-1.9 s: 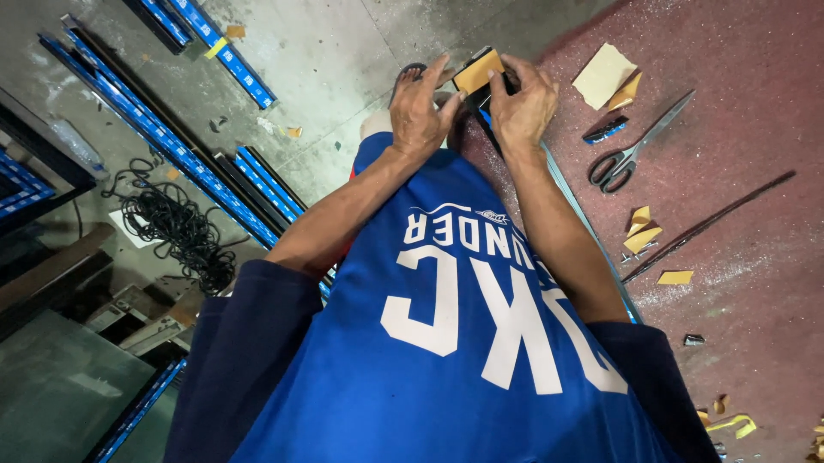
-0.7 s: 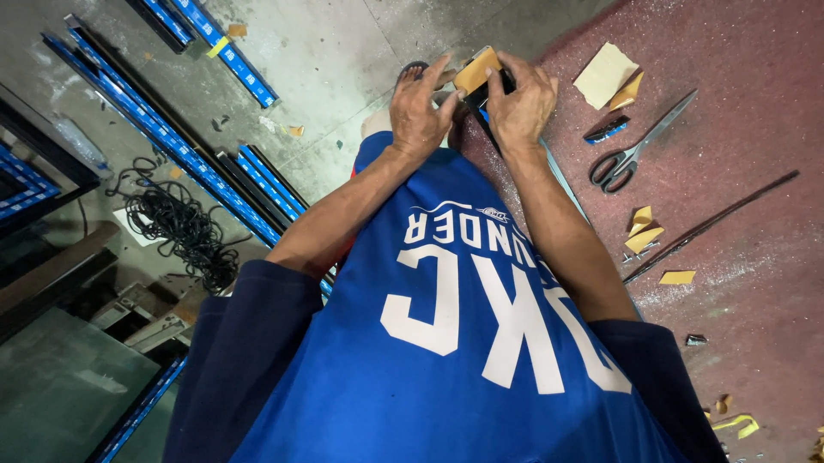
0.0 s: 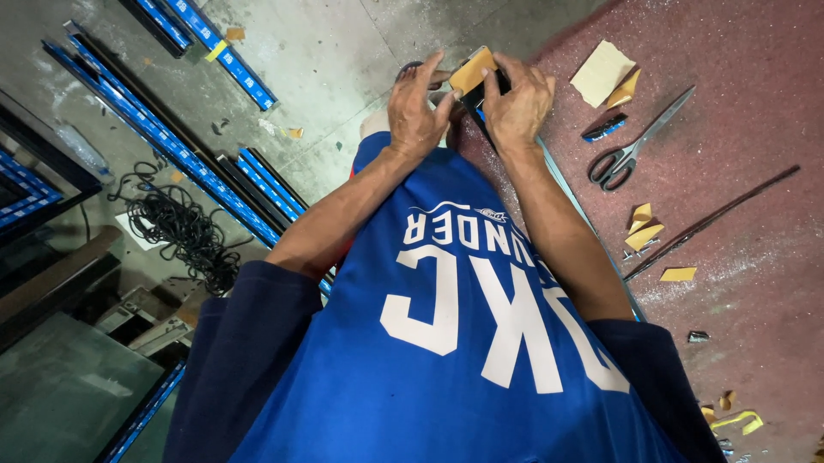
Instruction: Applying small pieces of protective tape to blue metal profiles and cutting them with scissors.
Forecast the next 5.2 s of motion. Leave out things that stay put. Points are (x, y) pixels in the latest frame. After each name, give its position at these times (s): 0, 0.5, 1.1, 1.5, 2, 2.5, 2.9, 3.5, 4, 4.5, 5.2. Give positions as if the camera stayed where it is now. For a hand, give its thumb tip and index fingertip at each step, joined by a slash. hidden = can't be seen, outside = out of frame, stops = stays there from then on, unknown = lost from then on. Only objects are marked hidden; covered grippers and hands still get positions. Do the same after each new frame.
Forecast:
orange-backed adhesive pad: (472, 71) (473, 72) (476, 70) (491, 79) (494, 99) (492, 101) (496, 103) (498, 114) (483, 84) (455, 113) (493, 106)
orange backing paper: hidden hidden hidden hidden hidden hidden hidden hidden (530, 96) (602, 79) (602, 79)
left hand: (458, 91)/(440, 55) (461, 97)/(452, 54) (475, 86)/(471, 47) (493, 101)/(483, 65) (501, 119)/(494, 82) (500, 121)/(490, 85) (500, 125)/(495, 95) (497, 106)/(497, 104) (459, 85)/(463, 85) (472, 100)/(471, 101) (493, 126)/(493, 117)
right hand: (482, 66)/(496, 52) (484, 67)/(496, 53) (491, 74)/(501, 52) (506, 80)/(521, 54) (514, 100)/(531, 70) (515, 101)/(528, 84) (515, 104)/(546, 90) (507, 113)/(535, 97) (559, 109)/(578, 113) (544, 101)/(559, 98) (498, 111)/(511, 103)

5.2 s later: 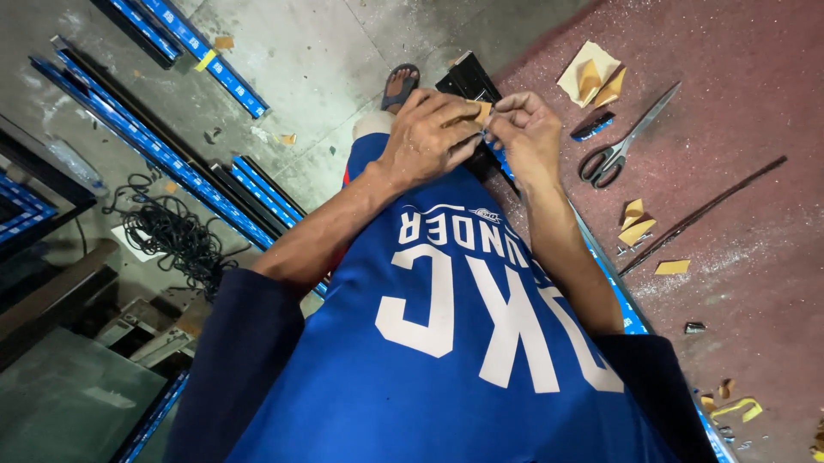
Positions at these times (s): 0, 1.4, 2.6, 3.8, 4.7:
orange-backed adhesive pad: (480, 112) (462, 75) (458, 77) stops
left hand: (482, 132)/(481, 124) (446, 111)/(430, 73) (455, 102)/(435, 82) (454, 103)/(430, 80) (447, 94)/(438, 77)
right hand: (487, 117)/(499, 108) (494, 67)/(499, 52) (491, 66)/(493, 57) (479, 67)/(501, 61) (467, 60)/(475, 62)

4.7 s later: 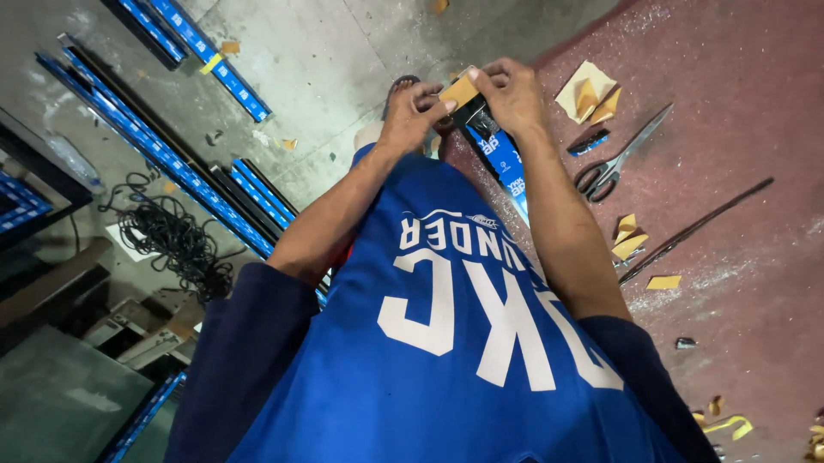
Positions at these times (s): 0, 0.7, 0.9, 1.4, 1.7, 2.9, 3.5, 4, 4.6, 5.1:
orange-backed adhesive pad: (460, 91) (480, 94) (398, 109) (393, 127) (389, 138) (496, 151) (482, 140) (462, 154) (464, 133) (464, 130)
long blue-filmed metal profile: (519, 193) (660, 310) (663, 251) (629, 257) (641, 266) (657, 362) (636, 358) (543, 293) (535, 246) (534, 237)
left hand: (454, 105)/(446, 88) (465, 79)/(460, 72) (401, 97)/(390, 89) (394, 114)/(382, 103) (381, 125)/(384, 112) (478, 104)/(473, 120) (470, 154)/(457, 123) (470, 167)/(461, 139) (476, 160)/(462, 132) (472, 158)/(453, 136)
right hand: (474, 73)/(482, 75) (516, 214)/(569, 189) (499, 206)/(534, 165) (530, 228)/(564, 191) (503, 201)/(516, 173) (535, 202)/(534, 222) (540, 196)/(541, 213) (466, 148)/(454, 126) (467, 139)/(460, 123) (465, 138)/(463, 131)

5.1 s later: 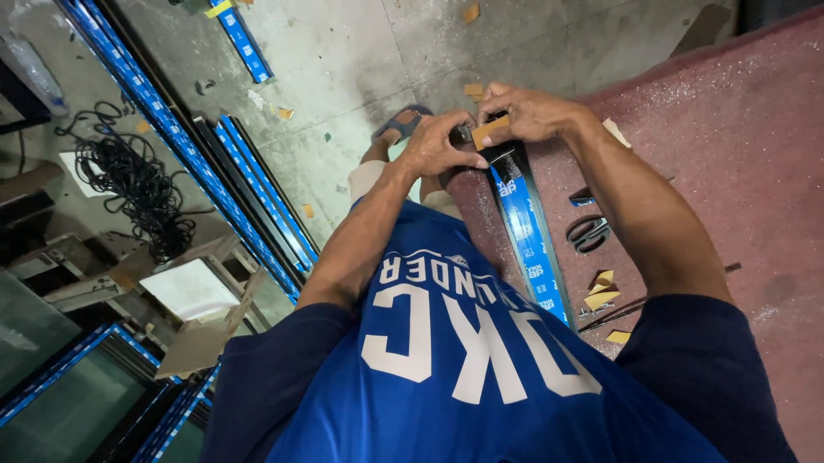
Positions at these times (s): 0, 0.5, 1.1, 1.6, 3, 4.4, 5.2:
orange-backed adhesive pad: (492, 132) (510, 140) (549, 283) hidden hidden hidden hidden
long blue-filmed metal profile: (537, 261) (611, 397) (590, 419) (596, 456) outside outside outside
left hand: (486, 164)/(471, 136) (490, 168)/(482, 132) (539, 334)/(577, 325) (549, 436)/(583, 447) outside outside outside
right hand: (484, 141)/(483, 133) (516, 163)/(558, 113) (515, 391)/(533, 408) outside outside outside outside

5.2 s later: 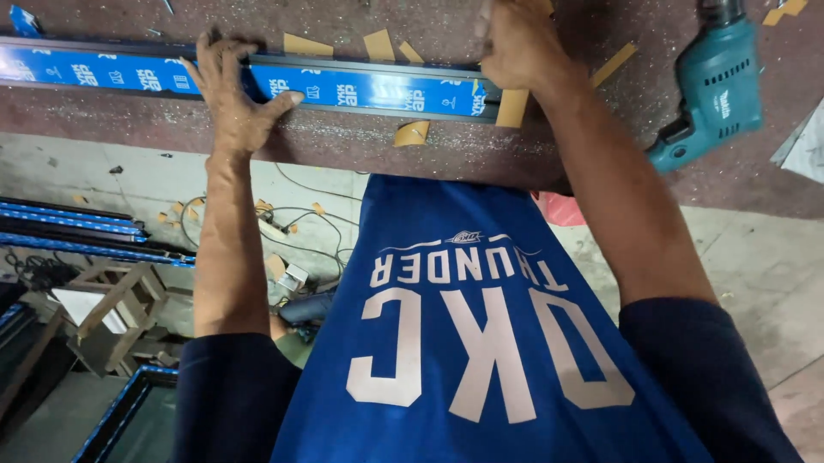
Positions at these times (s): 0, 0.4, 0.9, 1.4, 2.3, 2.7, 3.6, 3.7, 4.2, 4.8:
long blue-filmed metal profile: (142, 75) (142, 79) (217, 88) (220, 93) (247, 86) (283, 88) (230, 91) (229, 91) (146, 113) (123, 121)
long ribbed dark metal profile: hidden hidden hidden hidden hidden hidden (246, 59) (251, 51) (192, 70) (160, 69)
left hand: (302, 97)/(261, 52) (365, 112)/(327, 51) (454, 132)/(476, 67) (449, 129)/(483, 72) (500, 88)/(487, 63) (517, 74)/(491, 76) (517, 83)/(508, 71) (520, 83)/(532, 64) (588, 147)/(548, 151) (592, 169)/(551, 181)
right hand: (498, 66)/(481, 46) (496, 65)/(490, 59) (507, 58)/(510, 48) (601, 9)/outside (510, 105)/(515, 93) (513, 104)/(519, 98) (522, 120)/(523, 106) (521, 130)/(526, 110) (526, 182)/(530, 154) (527, 199)/(530, 187)

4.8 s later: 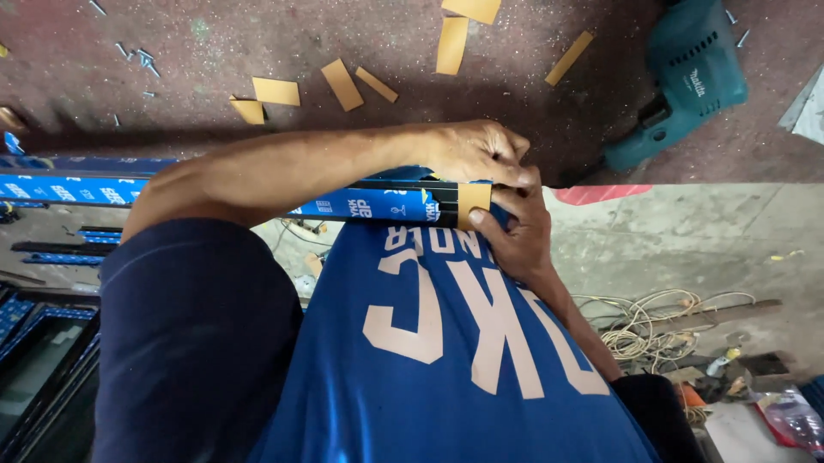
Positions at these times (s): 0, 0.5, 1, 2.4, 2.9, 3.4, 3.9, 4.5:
long blue-filmed metal profile: (109, 193) (119, 187) (182, 163) (78, 149) (73, 110) (68, 71) outside outside
long ribbed dark metal profile: (109, 165) (123, 137) hidden (108, 164) (56, 172) (69, 158) (26, 161) (26, 161)
left hand: (529, 180)/(496, 192) (535, 139)/(484, 136) outside (98, 150)/(129, 126) (101, 147)/(70, 138) (71, 132)/(58, 131) (68, 131)/(50, 135) (70, 125)/(59, 130)
right hand: (474, 212)/(480, 197) (478, 197)/(475, 194) (499, 170)/(503, 168) (285, 153)/(275, 116) unknown

